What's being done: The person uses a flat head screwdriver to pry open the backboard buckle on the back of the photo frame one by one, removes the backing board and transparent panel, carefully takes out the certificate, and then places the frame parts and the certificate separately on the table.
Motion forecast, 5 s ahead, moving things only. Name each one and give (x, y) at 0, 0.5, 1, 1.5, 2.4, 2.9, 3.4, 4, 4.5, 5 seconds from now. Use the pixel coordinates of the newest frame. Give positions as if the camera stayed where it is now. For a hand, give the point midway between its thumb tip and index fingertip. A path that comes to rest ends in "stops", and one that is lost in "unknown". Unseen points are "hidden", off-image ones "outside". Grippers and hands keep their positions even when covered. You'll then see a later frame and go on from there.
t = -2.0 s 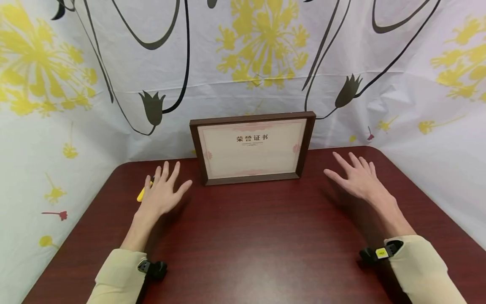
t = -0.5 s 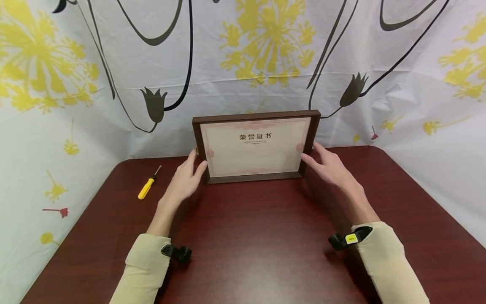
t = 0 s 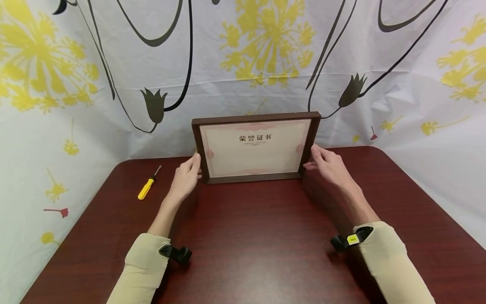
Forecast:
brown wooden photo frame: (255, 149) (257, 154) (259, 158) (259, 161) (263, 169) (264, 185) (265, 188) (266, 193) stops
left hand: (203, 153) (198, 153) (203, 157) (200, 165) (203, 172) (210, 183) (211, 190) (215, 194) (216, 198) (216, 191)
right hand: (314, 145) (319, 151) (323, 149) (323, 151) (331, 166) (319, 173) (318, 177) (316, 186) (317, 191) (319, 195)

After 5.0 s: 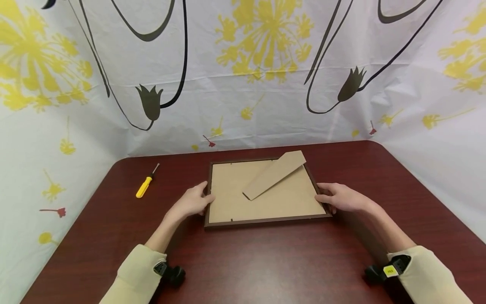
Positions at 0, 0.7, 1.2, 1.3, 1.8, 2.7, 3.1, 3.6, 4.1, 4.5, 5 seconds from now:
brown wooden photo frame: (264, 191) (264, 191) (264, 190) (264, 190) (263, 189) (259, 194) (261, 199) stops
left hand: (214, 189) (215, 178) (214, 191) (214, 193) (209, 179) (206, 186) (209, 202) (219, 189) (221, 196) (220, 205) (227, 188)
right hand: (318, 191) (323, 197) (324, 184) (323, 182) (322, 185) (320, 193) (319, 185) (319, 186) (313, 184) (306, 174) (301, 200)

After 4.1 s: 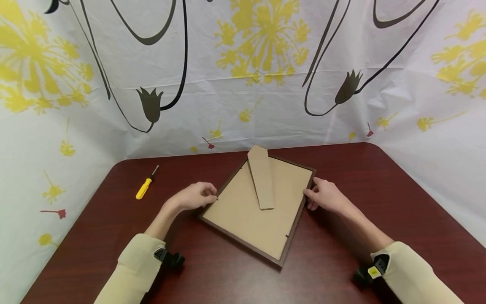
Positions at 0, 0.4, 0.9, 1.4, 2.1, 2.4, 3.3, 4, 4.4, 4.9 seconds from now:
left hand: (220, 197) (220, 206) (227, 190) (227, 191) (226, 195) (225, 193) (158, 175) (149, 188) (153, 189) (152, 184)
right hand: (311, 185) (304, 175) (300, 201) (300, 191) (296, 184) stops

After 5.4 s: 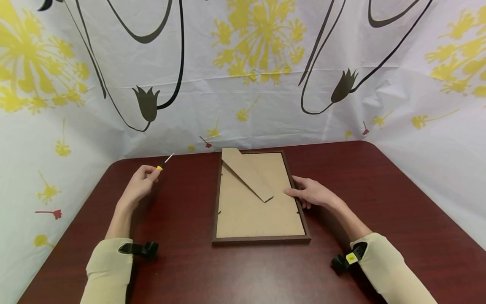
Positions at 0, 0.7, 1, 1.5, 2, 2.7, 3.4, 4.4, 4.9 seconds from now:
yellow flat head screwdriver: (159, 169) (182, 166) (196, 170) (224, 181) (249, 199) (271, 209) (275, 206) (280, 202) (283, 200)
left hand: (162, 171) (188, 168) (203, 173) (229, 186) (252, 205) (273, 213) (279, 211) (284, 204) (289, 203)

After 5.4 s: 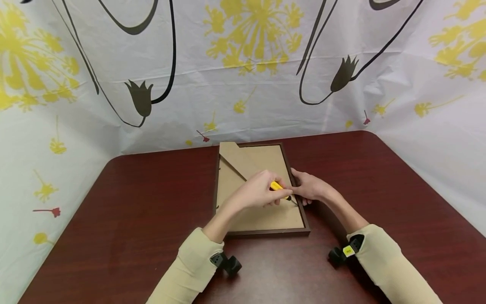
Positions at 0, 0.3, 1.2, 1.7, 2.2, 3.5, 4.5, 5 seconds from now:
brown wooden photo frame: (255, 187) (255, 187) (255, 187) (255, 187) (255, 187) (255, 187) (258, 198) (258, 198)
yellow flat head screwdriver: (283, 192) (292, 186) (306, 184) (287, 188) (271, 203) (232, 190) (247, 215) (234, 196)
left hand: (294, 195) (300, 193) (314, 191) (297, 196) (273, 205) (236, 197) (247, 221) (237, 202)

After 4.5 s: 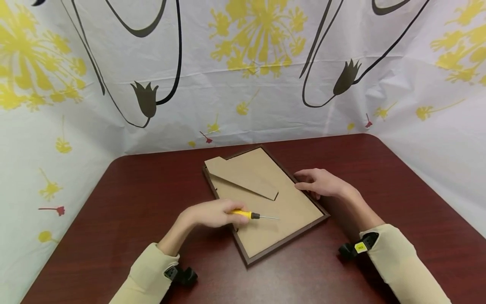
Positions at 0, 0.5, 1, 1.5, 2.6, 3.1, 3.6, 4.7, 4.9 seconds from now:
yellow flat head screwdriver: (250, 215) (237, 196) (238, 203) (231, 190) (216, 199) (211, 186) (213, 201) (220, 197) (220, 194)
left hand: (249, 221) (240, 202) (239, 209) (233, 198) (217, 205) (213, 194) (213, 208) (222, 205) (222, 199)
right hand: (300, 182) (311, 196) (311, 189) (318, 189) (315, 177) (315, 190) (311, 174) (307, 178) (307, 179)

